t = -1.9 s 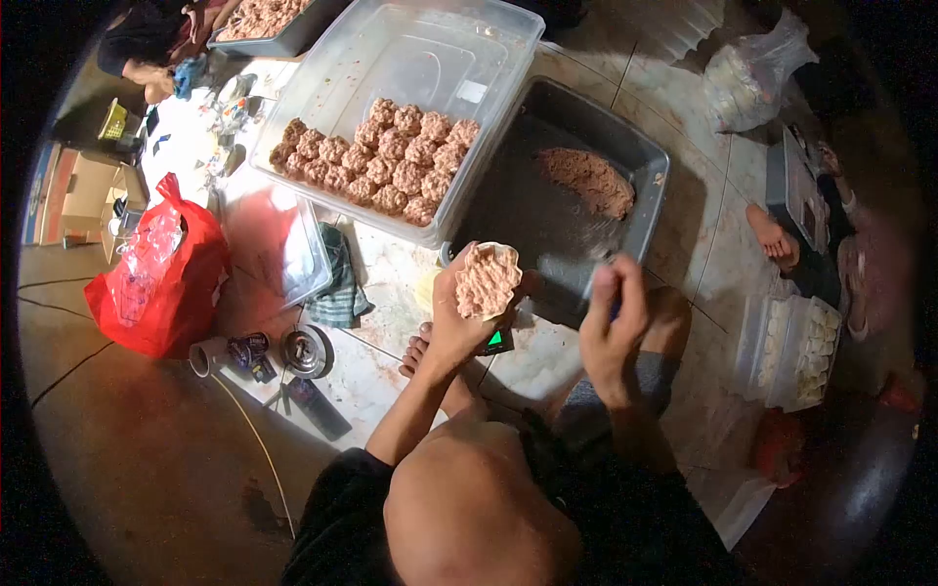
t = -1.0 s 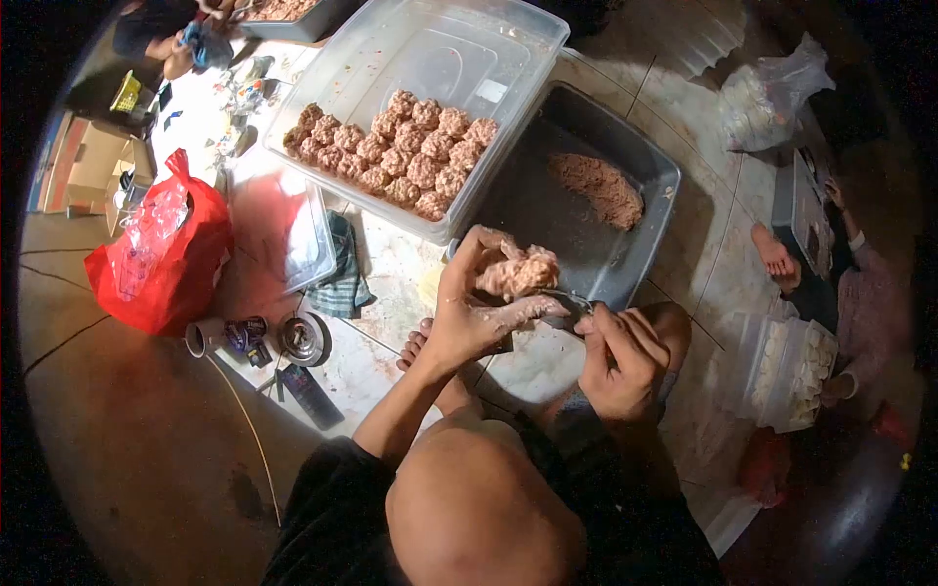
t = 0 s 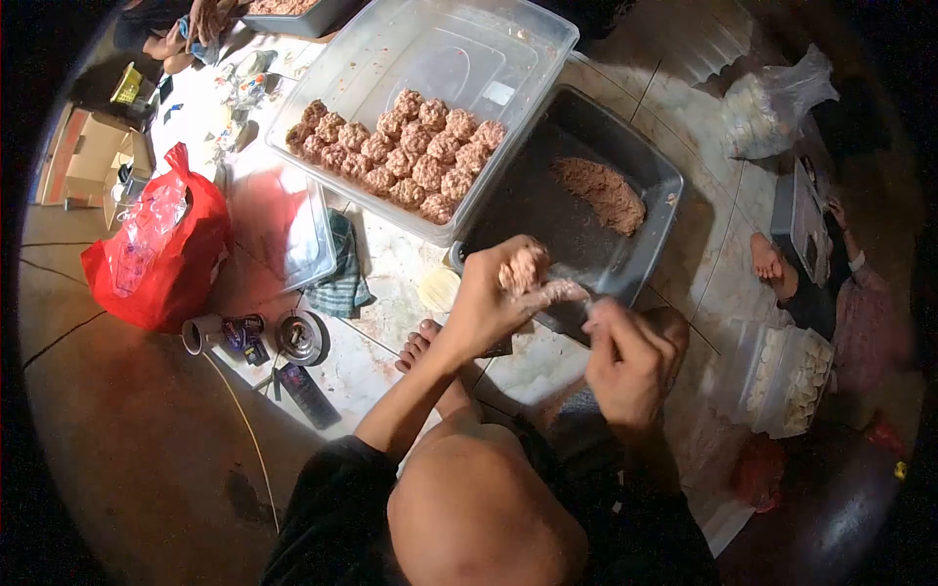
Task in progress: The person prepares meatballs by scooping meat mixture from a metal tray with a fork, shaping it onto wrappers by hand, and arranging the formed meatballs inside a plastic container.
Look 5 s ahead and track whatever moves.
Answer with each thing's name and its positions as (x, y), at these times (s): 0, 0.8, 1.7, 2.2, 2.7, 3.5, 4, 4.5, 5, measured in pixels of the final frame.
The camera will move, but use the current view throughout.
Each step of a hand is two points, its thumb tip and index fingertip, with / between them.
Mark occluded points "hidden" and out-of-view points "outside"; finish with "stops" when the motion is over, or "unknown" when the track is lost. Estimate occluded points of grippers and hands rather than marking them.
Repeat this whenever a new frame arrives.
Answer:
metal fork with blue handle: (585, 297) (557, 303) (575, 291) (586, 283) (649, 294) (553, 293) (565, 272) (570, 263) (570, 263)
meatball in a wrapper: (523, 270) (537, 287) (540, 269) (551, 283) (552, 279) (543, 274) (483, 315) (443, 297) (409, 329)
left hand: (568, 298)/(543, 276) (543, 295)/(529, 272) (556, 272)/(538, 262) (546, 293)/(535, 275) (559, 304)/(547, 278) (555, 240)/(531, 221) (538, 303)/(518, 290) (494, 312)/(477, 288) (456, 314)/(429, 320)
right hand: (601, 318)/(601, 304) (567, 310)/(573, 311) (598, 191)/(601, 183) (603, 292)/(606, 291) (662, 306)/(661, 301) (572, 303)/(578, 305) (566, 259)/(575, 256) (530, 331)/(519, 317) (490, 329)/(485, 318)

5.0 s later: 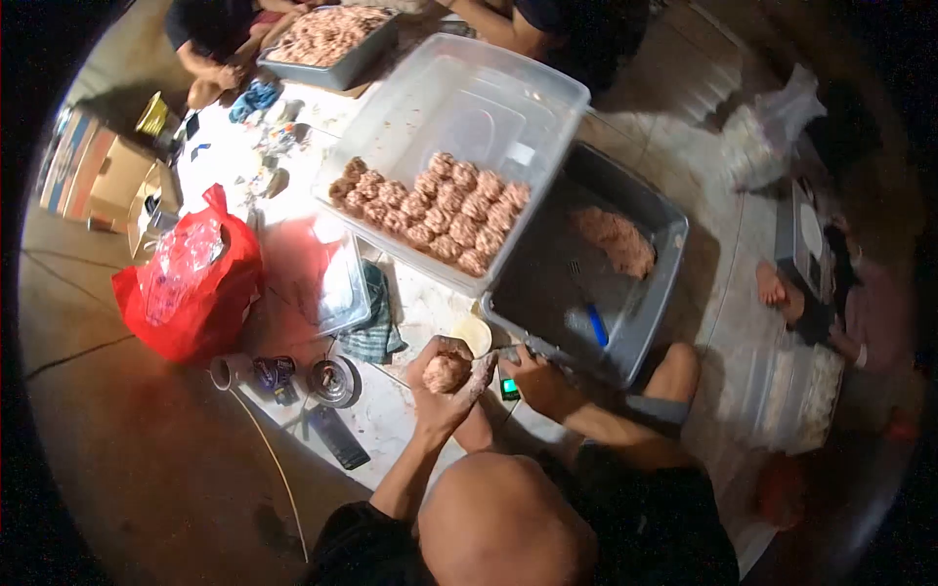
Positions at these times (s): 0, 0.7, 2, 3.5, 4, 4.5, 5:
metal fork with blue handle: (591, 308) (591, 308) (591, 308) hidden (585, 308) (599, 319) (614, 304)
meatball in a wrapper: (446, 372) (454, 310) (421, 152) stops
round wrapper with meat filling: hidden hidden hidden (519, 324) (545, 296) (561, 288) (553, 303)
left hand: (494, 356)/(470, 362) (462, 281)/(435, 277) (477, 351)/(479, 335) (512, 290)/(532, 299) (508, 268)/(547, 271) (543, 263)/(566, 264) (548, 290)/(559, 281)
right hand: (517, 372)/(512, 362) (360, 158)/(390, 149) (436, 93)/(448, 81) (582, 254)/(585, 253) (600, 320)/(595, 314) (616, 335)/(612, 336) (617, 326)/(618, 322)

